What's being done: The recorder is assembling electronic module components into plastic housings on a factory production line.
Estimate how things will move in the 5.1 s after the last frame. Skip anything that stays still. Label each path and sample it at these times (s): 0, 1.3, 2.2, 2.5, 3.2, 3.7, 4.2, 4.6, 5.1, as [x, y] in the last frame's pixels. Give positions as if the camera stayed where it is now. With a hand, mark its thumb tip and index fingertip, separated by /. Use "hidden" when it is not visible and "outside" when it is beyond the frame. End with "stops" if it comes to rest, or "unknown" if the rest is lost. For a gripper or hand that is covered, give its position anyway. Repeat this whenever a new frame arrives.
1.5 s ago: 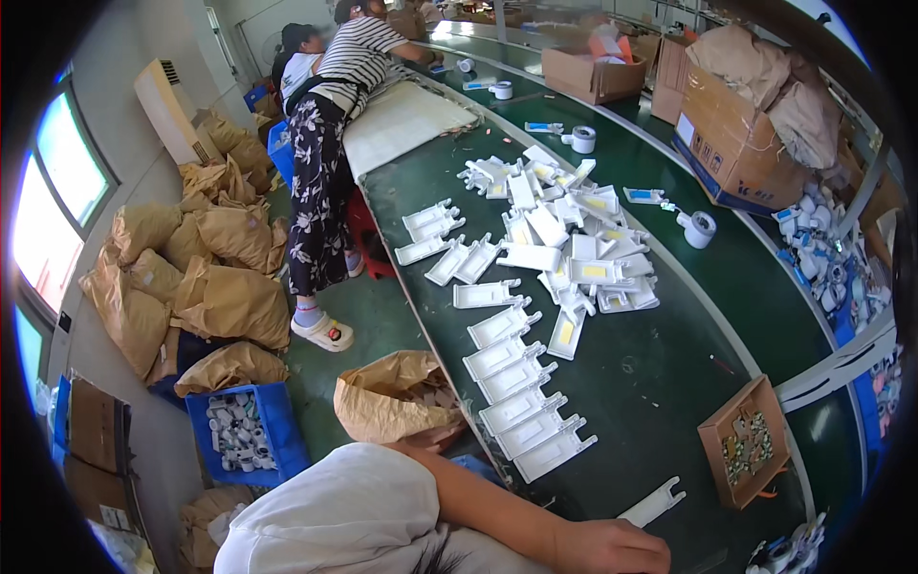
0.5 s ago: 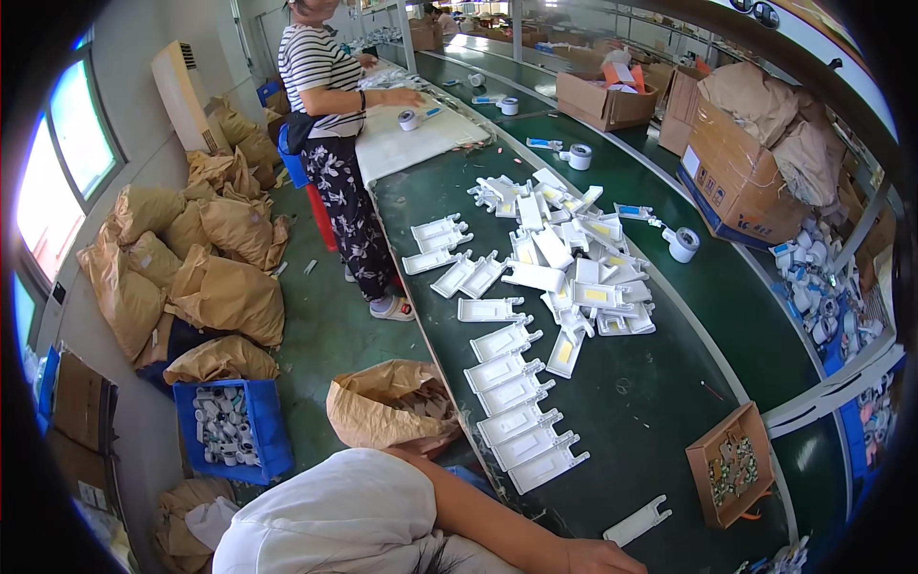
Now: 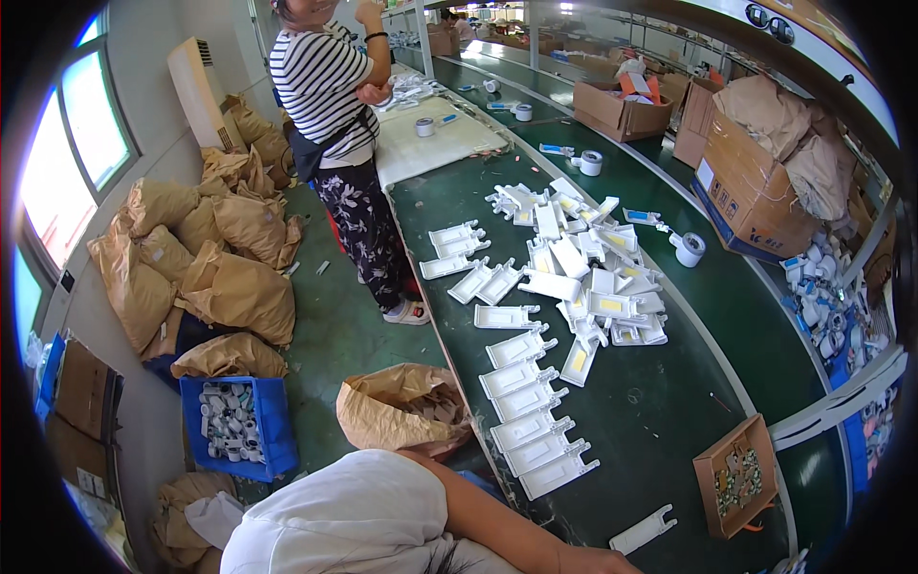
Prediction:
white fan head with wired battery: hidden hidden outside outside outside outside [706, 565] [728, 564] [773, 352]
white plastic handle shell: [643, 531] [643, 531] [643, 531] [643, 531] [643, 531] [643, 531] [643, 528] [669, 509] [734, 307]
left hand: outside outside [608, 565]/[620, 555] [599, 572]/[616, 562] outside/[627, 573] [596, 566]/[621, 556] [634, 531]/[636, 520] [655, 520]/[663, 507] [720, 314]/[726, 308]
right hand: outside outside outside/[706, 554] outside/[697, 569] outside outside outside/[733, 539] outside/[750, 537] [767, 348]/[780, 341]

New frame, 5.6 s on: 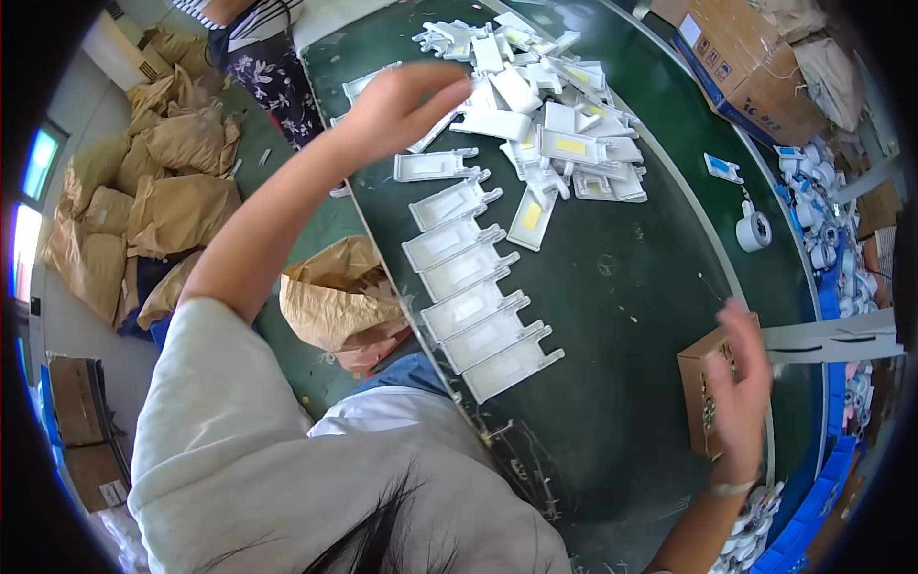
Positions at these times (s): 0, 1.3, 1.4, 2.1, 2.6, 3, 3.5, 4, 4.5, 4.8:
white fan head with wired battery: hidden hidden hidden [711, 532] [677, 537] [675, 567] outside outside [636, 573] outside
white plastic handle shell: [509, 367] [556, 435] [559, 439] [599, 455] stops
white plastic handle shell: [485, 339] [531, 413] [535, 418] [590, 441] stops
white plastic handle shell: [465, 309] [504, 391] [508, 396] [556, 420] stops
white plastic handle shell: [450, 204] [478, 283] [483, 289] [538, 331] [528, 323] stops
white plastic handle shell: [432, 166] [460, 252] [467, 257] [522, 298] [503, 297] stops
left hand: [467, 94]/[467, 83] [441, 283]/[445, 248] [447, 292]/[451, 255] [496, 366]/[537, 311] [605, 506]/[671, 478] [586, 549]/[615, 538] [551, 553]/[585, 548] [537, 550]/[573, 542] stops
right hand: [707, 359]/[723, 319] [504, 453]/[519, 410] [509, 456]/[524, 413] [708, 525]/[728, 532] [663, 547]/[706, 543] outside outside outside outside outside

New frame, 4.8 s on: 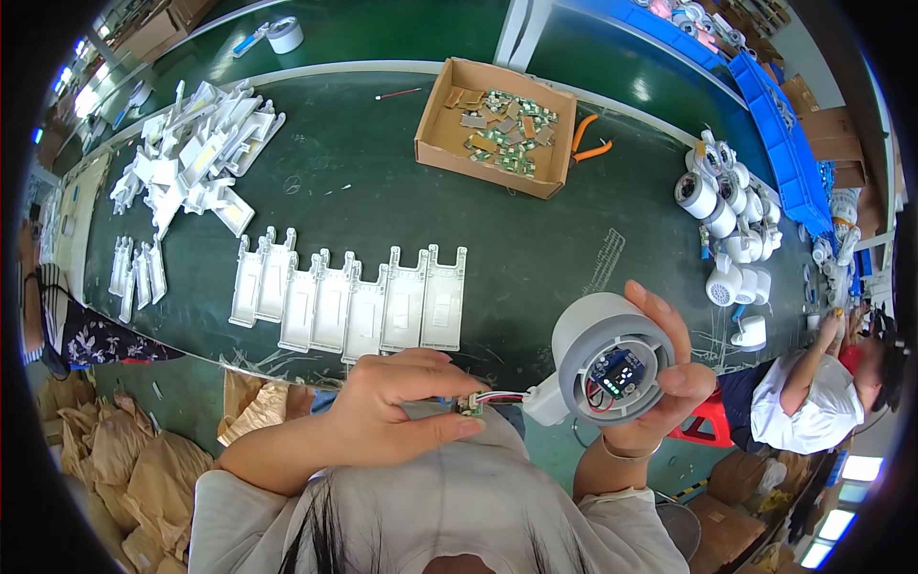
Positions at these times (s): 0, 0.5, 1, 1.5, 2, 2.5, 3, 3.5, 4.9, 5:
white fan head with wired battery: [612, 357] [614, 364] [634, 369] [631, 294] [571, 223] [422, 28] [439, 7] [446, 8] hidden hidden
white fan head with wired battery: [696, 195] [696, 195] [696, 195] [696, 195] [696, 195] [696, 195] [696, 195] [693, 194] [589, 355] [588, 355]
white plastic handle shell: [443, 303] [443, 303] [443, 303] [443, 303] [443, 300] [328, 41] [345, 48] stops
left hand: [470, 429]/[482, 393] [469, 436]/[482, 402] [474, 406]/[491, 360] [454, 353]/[454, 322] [457, 299]/[442, 295] [336, 62]/[336, 56] [327, 36]/[327, 11] [294, 173]/[309, 139] [468, 382]/[476, 348] [470, 383]/[475, 349]
right hand: [581, 396]/[653, 373] [574, 404]/[657, 379] [682, 401]/[671, 389] [588, 344]/[689, 287] [549, 269]/[603, 208] [414, 45]/[445, 4] [422, 19]/[441, 1] [689, 198]/[713, 170] [646, 428]/[563, 287] [640, 425]/[567, 289]

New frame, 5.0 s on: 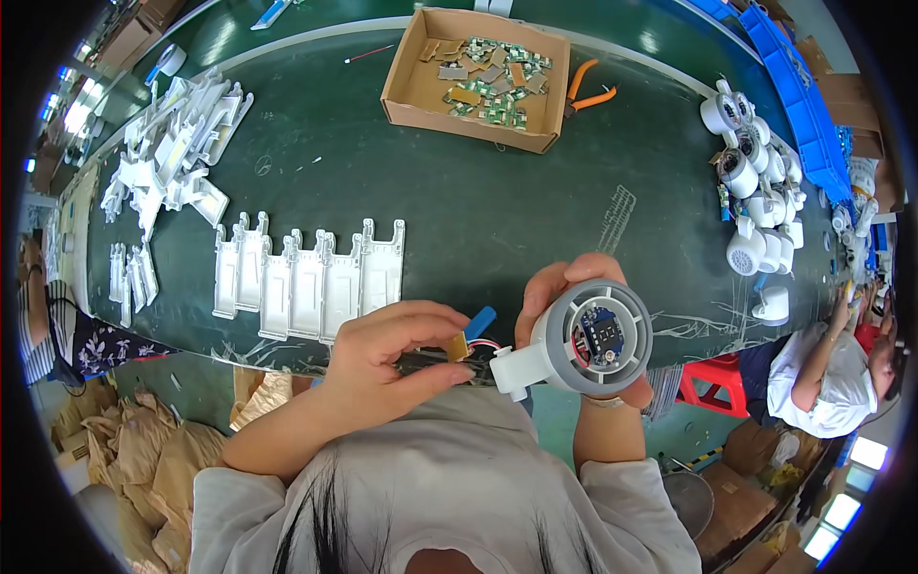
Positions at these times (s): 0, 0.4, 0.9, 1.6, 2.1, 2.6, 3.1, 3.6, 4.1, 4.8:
white fan head with wired battery: [592, 337] [590, 340] [589, 405] [586, 392] [588, 395] [593, 416] [593, 338] [520, 250] [429, 31] outside
white plastic handle shell: [382, 270] [382, 270] [382, 270] [382, 270] [382, 270] [382, 270] [382, 270] [383, 274] [255, 90] [219, 43]
left hand: [457, 370]/[460, 332] [456, 362]/[452, 332] [444, 391]/[448, 360] [443, 389]/[446, 359] [442, 394]/[444, 362] [445, 415]/[447, 345] [386, 332]/[385, 312] [396, 275]/[395, 264] [283, 97]/[282, 90] [275, 48]/[280, 18]
right hand: [648, 426]/[564, 262] [645, 436]/[559, 270] [620, 489]/[559, 372] [601, 476]/[559, 349] unknown

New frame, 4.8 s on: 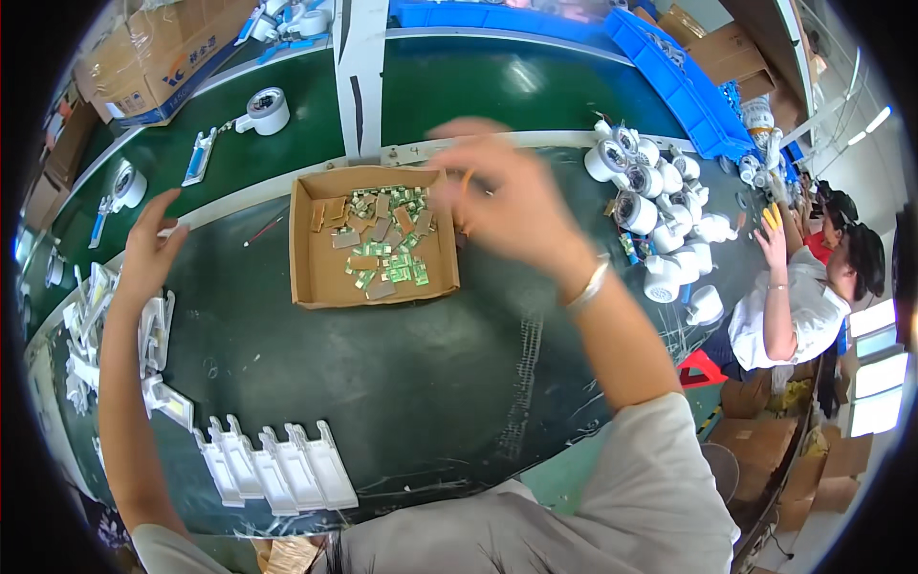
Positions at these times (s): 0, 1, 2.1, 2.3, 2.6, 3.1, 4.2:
white fan head with wired battery: [635, 212] [552, 372] [443, 380] [445, 384] [469, 398] [492, 439] [537, 449]
left hand: [179, 229]/[174, 192] [476, 486]/[479, 441] [420, 450]/[445, 448] [417, 454]/[441, 451] [419, 482]/[441, 466] [435, 524]/[451, 496] [443, 526]/[438, 493]
right hand: [451, 180]/[451, 150] [618, 459]/[539, 328] [479, 417]/[468, 353] [465, 413]/[435, 338] [473, 435]/[453, 365] [482, 474]/[476, 421] [497, 509]/[535, 435]

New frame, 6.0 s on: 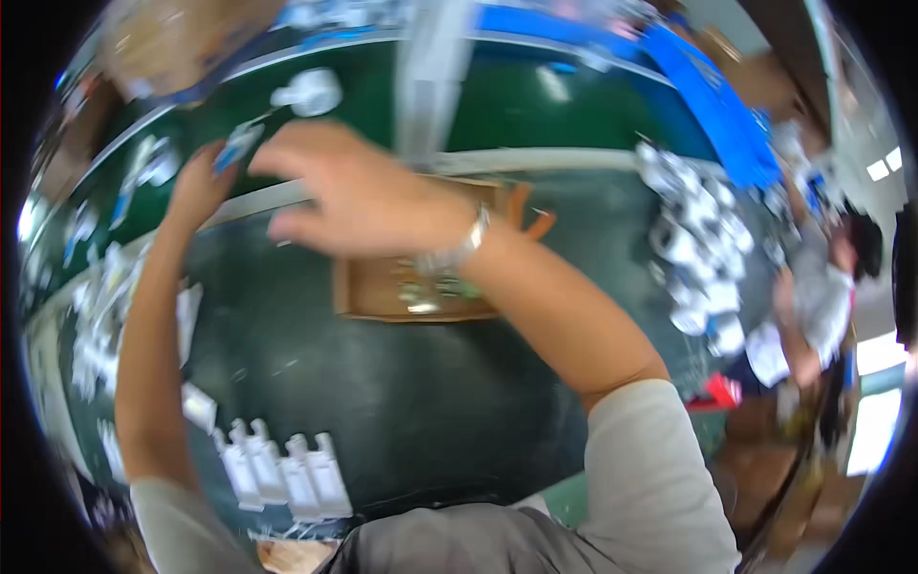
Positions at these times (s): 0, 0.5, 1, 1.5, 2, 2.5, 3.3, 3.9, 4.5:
white fan head with wired battery: [658, 169] [672, 176] [638, 286] [601, 477] [567, 519] [586, 569] outside outside [592, 569]
white plastic handle shell: [238, 146] [213, 133] [213, 133] [213, 133] [213, 133] [213, 133] [213, 133] [213, 133] hidden
left hand: [229, 164]/[226, 142] [240, 332]/[230, 276] [414, 399]/[427, 346] [496, 479]/[513, 457] [468, 527]/[477, 504] [483, 571]/[492, 550] outside outside/[461, 571] [452, 546]/[455, 519]
right hand: [279, 238]/[254, 171] [647, 168]/[666, 151] [621, 292]/[638, 243] [601, 491]/[591, 435] [571, 535]/[555, 500] outside outside outside outside

